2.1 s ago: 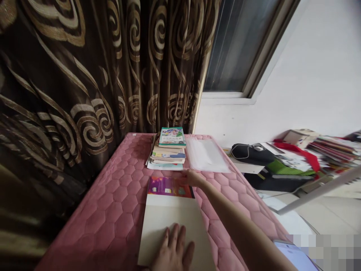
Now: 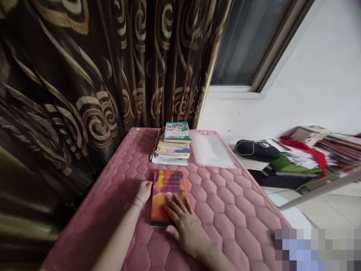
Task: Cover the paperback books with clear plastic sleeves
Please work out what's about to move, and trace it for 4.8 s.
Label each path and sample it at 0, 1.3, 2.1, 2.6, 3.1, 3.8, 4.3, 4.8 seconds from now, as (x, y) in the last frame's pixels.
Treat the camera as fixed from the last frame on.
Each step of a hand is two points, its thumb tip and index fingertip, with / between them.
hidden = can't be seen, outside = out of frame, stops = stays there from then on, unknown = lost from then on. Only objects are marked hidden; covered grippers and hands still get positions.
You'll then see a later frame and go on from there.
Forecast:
orange and purple paperback in a clear sleeve: (169, 196) (170, 198) (184, 197) (184, 198) (181, 196) (182, 196) (182, 195) (183, 199)
left hand: (153, 182)/(155, 186) (150, 192)/(153, 191) (162, 187)/(165, 189) (182, 181)/(182, 170) (179, 196)/(180, 184) (164, 207)/(164, 203) (162, 206)/(163, 206) (164, 206)/(163, 196)
right hand: (168, 228)/(163, 205) (156, 183)/(156, 172) (192, 185)/(190, 179) (185, 180)/(183, 170) (190, 194)/(187, 181) (201, 215)/(197, 202) (174, 209)/(165, 200) (174, 178)/(171, 170)

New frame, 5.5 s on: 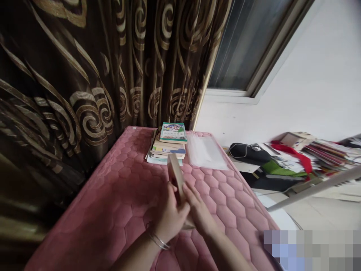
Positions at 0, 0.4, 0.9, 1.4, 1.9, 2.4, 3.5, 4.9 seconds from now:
orange and purple paperback in a clear sleeve: (178, 184) (172, 200) (173, 201) (174, 201) (174, 202) (172, 199) stops
left hand: (183, 196)/(179, 189) (192, 215)/(190, 205) (179, 206)/(178, 189) (162, 225)/(165, 207) (159, 230)/(164, 208) (203, 261)/(198, 223) (166, 221)/(176, 214) (160, 194)/(159, 182)

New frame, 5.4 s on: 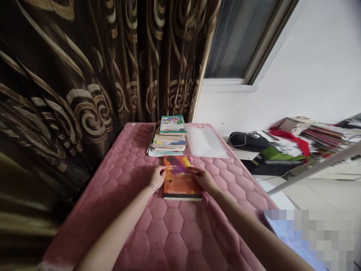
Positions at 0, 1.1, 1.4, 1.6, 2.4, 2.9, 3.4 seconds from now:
left hand: (164, 173)/(167, 167) (161, 196)/(167, 188) (162, 197)/(167, 189) (166, 199)/(171, 192) (164, 196)/(168, 198) (159, 197)/(162, 192) (164, 198)/(166, 187)
right hand: (192, 175)/(188, 169) (198, 202)/(193, 188) (199, 201)/(193, 188) (192, 203)/(188, 191) (199, 199)/(196, 194) (206, 195)/(200, 192) (187, 160)/(185, 156)

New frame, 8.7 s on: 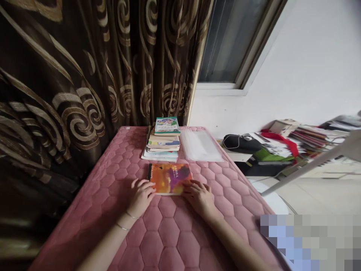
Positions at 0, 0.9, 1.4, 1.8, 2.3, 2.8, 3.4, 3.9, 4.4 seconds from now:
orange and purple paperback in a clear sleeve: (171, 178) (172, 178) (172, 178) (171, 178) (171, 178) (170, 189) (169, 182) stops
left hand: (154, 191)/(156, 193) (146, 191)/(151, 190) (163, 192)/(167, 193) (146, 191)/(149, 192) (163, 196)/(165, 195) (152, 184)/(155, 187) (151, 173)/(157, 174) (152, 194)/(156, 188) (155, 205)/(158, 195)
right hand: (184, 192)/(183, 192) (196, 194)/(191, 191) (172, 193)/(170, 191) (196, 193)/(188, 190) (181, 173)/(178, 170) (183, 181)/(187, 186) (181, 186)/(182, 186) (181, 187)/(182, 185) (188, 197)/(183, 193)

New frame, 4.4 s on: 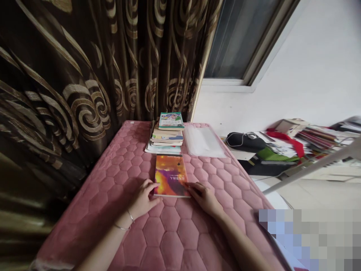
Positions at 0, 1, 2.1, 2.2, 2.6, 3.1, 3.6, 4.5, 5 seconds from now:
left hand: (157, 194)/(161, 185) (155, 193)/(158, 189) (155, 193)/(156, 196) (154, 193)/(155, 196) (165, 197)/(165, 195) (158, 194)/(160, 195) (152, 194)/(157, 191) (160, 187)/(156, 182) (158, 163)/(159, 162)
right hand: (189, 188)/(184, 184) (187, 196)/(184, 191) (189, 195)/(183, 193) (189, 196)/(183, 192) (179, 197)/(177, 196) (184, 195)/(181, 194) (190, 187)/(186, 186) (178, 160)/(180, 158) (183, 169)/(183, 167)

